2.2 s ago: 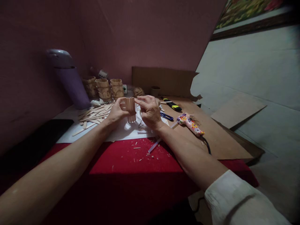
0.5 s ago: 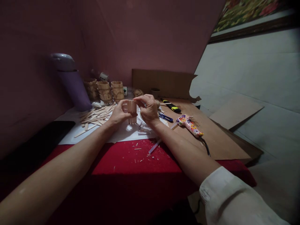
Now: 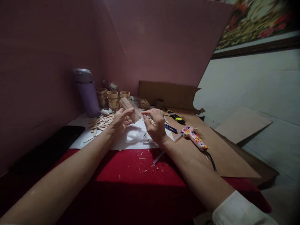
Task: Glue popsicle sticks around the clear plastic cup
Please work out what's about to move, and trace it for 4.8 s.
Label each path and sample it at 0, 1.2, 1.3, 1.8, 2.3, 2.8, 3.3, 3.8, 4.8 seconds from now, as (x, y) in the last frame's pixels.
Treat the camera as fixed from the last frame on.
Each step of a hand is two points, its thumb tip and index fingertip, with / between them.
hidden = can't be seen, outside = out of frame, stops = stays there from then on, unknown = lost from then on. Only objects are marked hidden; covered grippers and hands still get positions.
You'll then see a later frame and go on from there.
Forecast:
left hand: (136, 109)/(132, 108) (137, 109)/(133, 109) (138, 109)/(133, 111) (139, 111)/(135, 112) (134, 106)/(132, 105) (135, 107)/(134, 104) (138, 107)/(136, 103) (139, 109)/(138, 106) (142, 110)/(137, 109)
right hand: (144, 115)/(141, 115) (140, 119)/(138, 113) (141, 118)/(139, 115) (142, 117)/(139, 118) (141, 114)/(145, 108) stops

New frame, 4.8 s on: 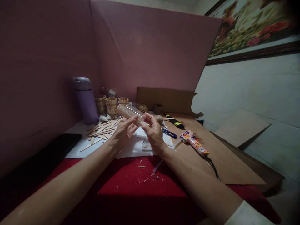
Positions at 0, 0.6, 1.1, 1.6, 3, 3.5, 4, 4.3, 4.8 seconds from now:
clear plastic cup with popsicle sticks: (131, 114) (131, 114) (131, 113) (133, 114) (132, 115) (132, 117) (136, 119) stops
left hand: (140, 116)/(136, 115) (140, 117)/(135, 114) (139, 117)/(135, 115) (140, 117)/(136, 116) (136, 111)/(133, 112) (137, 112)/(132, 113) (142, 117)/(139, 118) stops
right hand: (139, 121)/(143, 113) (139, 121)/(142, 113) (140, 121)/(142, 113) (142, 119)/(144, 115) (137, 123)/(143, 115) (136, 124)/(141, 118) (141, 121)/(138, 120) stops

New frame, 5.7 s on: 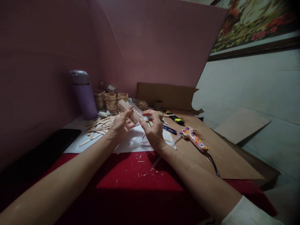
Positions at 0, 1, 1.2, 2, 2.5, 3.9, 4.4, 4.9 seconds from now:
left hand: (135, 106)/(132, 110) (139, 113)/(139, 112) (141, 113)/(139, 114) (144, 115)/(140, 112) (139, 110)/(140, 109) (138, 111)/(138, 110) stops
right hand: (141, 119)/(142, 116) (142, 114)/(141, 106) (143, 112)/(142, 107) (142, 113)/(144, 109) (143, 114)/(143, 108) (140, 116)/(142, 108) stops

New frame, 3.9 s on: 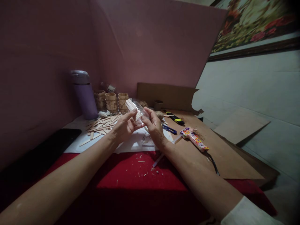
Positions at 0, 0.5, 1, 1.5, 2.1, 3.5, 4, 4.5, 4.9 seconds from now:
clear plastic cup with popsicle sticks: (136, 111) (134, 109) (135, 109) (134, 109) (132, 108) (132, 109) (131, 103) (132, 102) (132, 101)
left hand: (138, 110)/(139, 110) (140, 110)/(137, 110) (140, 110)/(136, 110) (139, 110)/(136, 109) (139, 108)/(133, 108) (136, 106)/(130, 105) (132, 101)/(133, 99) (129, 102)/(134, 96) (129, 102)/(132, 96)
right hand: (140, 115)/(142, 108) (141, 115)/(142, 107) (141, 115)/(142, 107) (141, 115)/(141, 107) (146, 115)/(146, 118) (143, 115)/(144, 119) (144, 117)/(143, 115) stops

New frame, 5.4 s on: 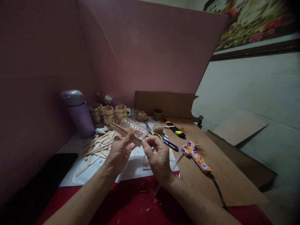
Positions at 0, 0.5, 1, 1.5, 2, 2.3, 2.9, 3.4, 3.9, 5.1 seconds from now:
left hand: (135, 131)/(133, 130) (137, 130)/(134, 131) (137, 131)/(133, 131) (138, 131)/(133, 132) (139, 131)/(134, 132) (138, 132)/(134, 132) (140, 132)/(133, 132) (138, 132)/(134, 134) (138, 132)/(134, 134) (142, 135)/(135, 131)
right hand: (143, 141)/(143, 145) (142, 138)/(144, 145) (141, 138)/(144, 144) (143, 136)/(145, 146) (142, 138)/(144, 144) (143, 137)/(144, 146) (144, 138)/(150, 145) (145, 137)/(152, 144) (143, 137)/(146, 144) (139, 145)/(137, 140)

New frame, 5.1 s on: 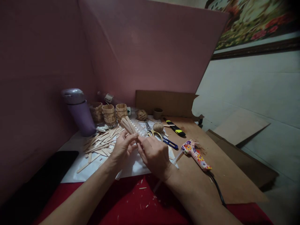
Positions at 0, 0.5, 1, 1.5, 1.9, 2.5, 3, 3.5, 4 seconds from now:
clear plastic cup with popsicle sticks: (134, 129) (134, 129) (136, 128) (137, 127) (133, 129) (132, 127) (135, 127) (141, 131) (146, 137)
floral hot glue gun: (194, 151) (194, 151) (194, 151) (194, 151) (194, 151) (194, 151) (195, 150) (193, 150) (168, 148)
left hand: (142, 133)/(135, 129) (141, 133)/(136, 129) (140, 132)/(136, 128) (141, 132)/(138, 129) (136, 132)/(138, 131) (132, 129)/(133, 125) (134, 128)/(136, 128) (139, 131)/(141, 130) (146, 137)/(145, 138)
right hand: (139, 143)/(137, 138) (140, 144)/(136, 137) (142, 143)/(136, 137) (140, 144)/(137, 142) (133, 149)/(132, 151) (189, 123)/(186, 133) (191, 149)/(191, 146) (186, 158)/(187, 167) (164, 155)/(169, 174)

